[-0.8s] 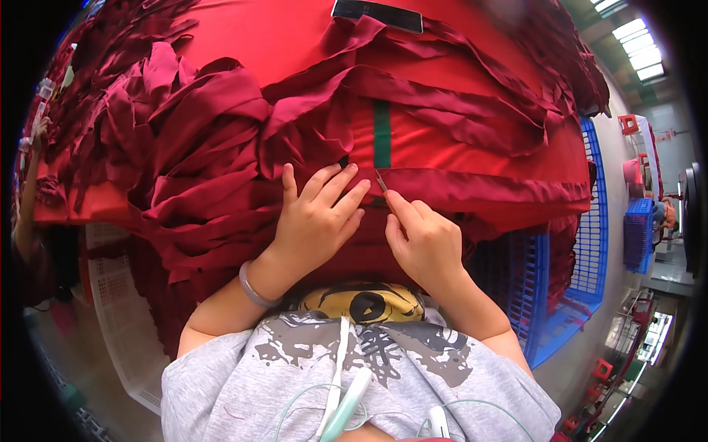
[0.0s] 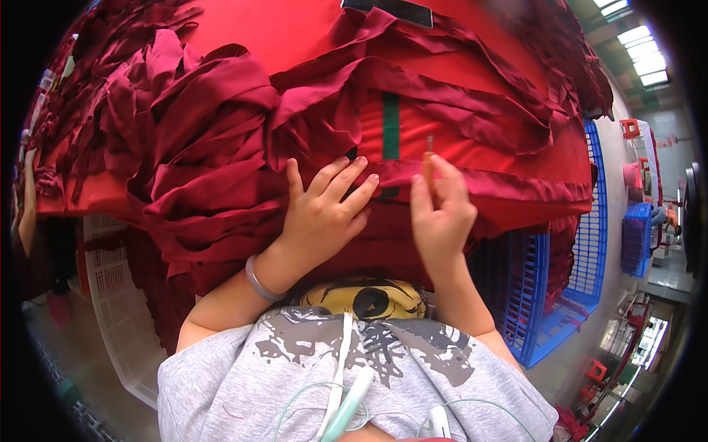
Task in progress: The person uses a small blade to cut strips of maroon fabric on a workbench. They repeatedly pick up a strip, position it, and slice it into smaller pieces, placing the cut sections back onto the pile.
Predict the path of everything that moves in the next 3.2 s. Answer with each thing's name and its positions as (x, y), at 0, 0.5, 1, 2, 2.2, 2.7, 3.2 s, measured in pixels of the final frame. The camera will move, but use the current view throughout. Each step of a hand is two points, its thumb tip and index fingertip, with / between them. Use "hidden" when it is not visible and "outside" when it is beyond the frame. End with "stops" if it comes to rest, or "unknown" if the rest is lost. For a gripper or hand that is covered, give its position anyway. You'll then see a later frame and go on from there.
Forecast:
small blade tool: (428, 164) (375, 183) (382, 182) (368, 139) (476, 124) (530, 184) (504, 205)
maroon fabric strip: (478, 185) (457, 181) (456, 180) (468, 182) (436, 201) hidden hidden
maroon fabric strip: (476, 126) (476, 126) (476, 126) (476, 126) (476, 126) (476, 126) (446, 196)
left hand: (365, 211)/(372, 180) (366, 214)/(365, 174) (366, 212)/(372, 183) (361, 209)/(372, 184) (345, 211)/(340, 196) (326, 113)/(328, 87) (365, 219)/(350, 205)
right hand: (407, 186)/(417, 165) (379, 208)/(382, 183) (385, 214)/(385, 191) (393, 154)/(394, 149) (463, 125)/(465, 140) (517, 174)/(526, 203) (496, 195)/(468, 198)

